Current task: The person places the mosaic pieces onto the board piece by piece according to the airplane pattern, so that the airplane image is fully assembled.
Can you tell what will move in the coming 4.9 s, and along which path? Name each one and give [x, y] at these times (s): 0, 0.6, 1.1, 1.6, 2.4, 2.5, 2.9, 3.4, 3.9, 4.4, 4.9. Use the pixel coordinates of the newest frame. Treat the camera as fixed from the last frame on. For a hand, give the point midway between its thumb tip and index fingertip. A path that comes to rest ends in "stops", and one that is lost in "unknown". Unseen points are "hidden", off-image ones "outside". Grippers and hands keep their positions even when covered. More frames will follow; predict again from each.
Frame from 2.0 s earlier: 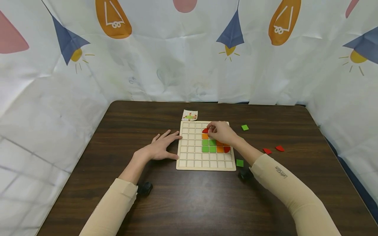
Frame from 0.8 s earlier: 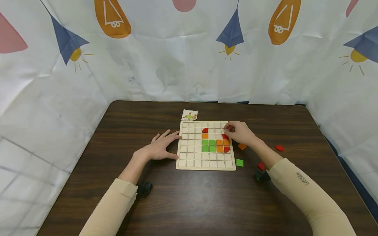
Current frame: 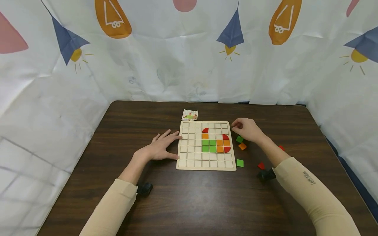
right hand: [228, 128] [235, 126] [235, 129] [234, 130] [235, 128] [235, 128] stops

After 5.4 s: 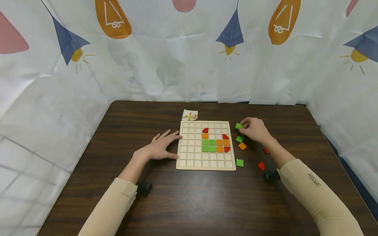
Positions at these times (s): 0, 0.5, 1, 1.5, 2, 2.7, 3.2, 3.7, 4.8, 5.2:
green square mosaic tile: [239, 126] [235, 126] [231, 128] [228, 129] [225, 130] [221, 129] [217, 131] [212, 135] [202, 141] [199, 141]
right hand: [236, 127] [232, 128] [227, 129] [224, 130] [221, 131] [217, 131] [212, 133] [208, 137] [197, 144] [193, 143]

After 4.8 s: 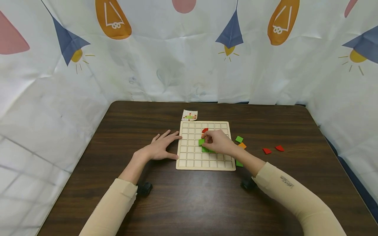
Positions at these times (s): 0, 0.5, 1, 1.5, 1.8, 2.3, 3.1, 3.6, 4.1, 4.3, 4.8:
right hand: [196, 144] [193, 143] [192, 144] [197, 145] [202, 143] [211, 141] [223, 139] [227, 139] stops

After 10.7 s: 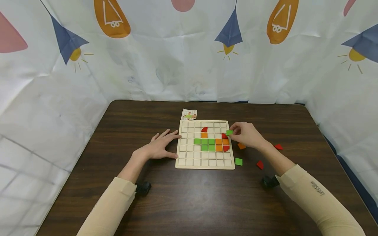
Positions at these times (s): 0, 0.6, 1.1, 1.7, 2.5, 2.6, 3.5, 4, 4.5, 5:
green square mosaic tile: [229, 132] [225, 132] [223, 133] [219, 132] [218, 134] [217, 134] [211, 136] [205, 141] [201, 144] [199, 146]
right hand: [225, 135] [221, 134] [218, 134] [215, 134] [213, 136] [212, 136] [206, 138] [200, 143] [195, 147] [193, 149]

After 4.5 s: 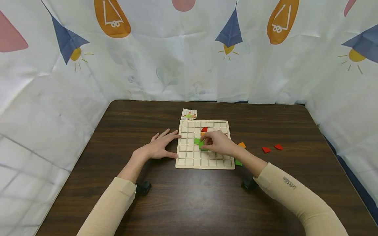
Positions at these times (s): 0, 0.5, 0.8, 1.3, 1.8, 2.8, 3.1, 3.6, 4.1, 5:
right hand: [195, 147] [193, 149] [193, 150] [191, 150] [191, 150] [193, 150] [196, 148] [198, 146] [205, 143] [215, 140]

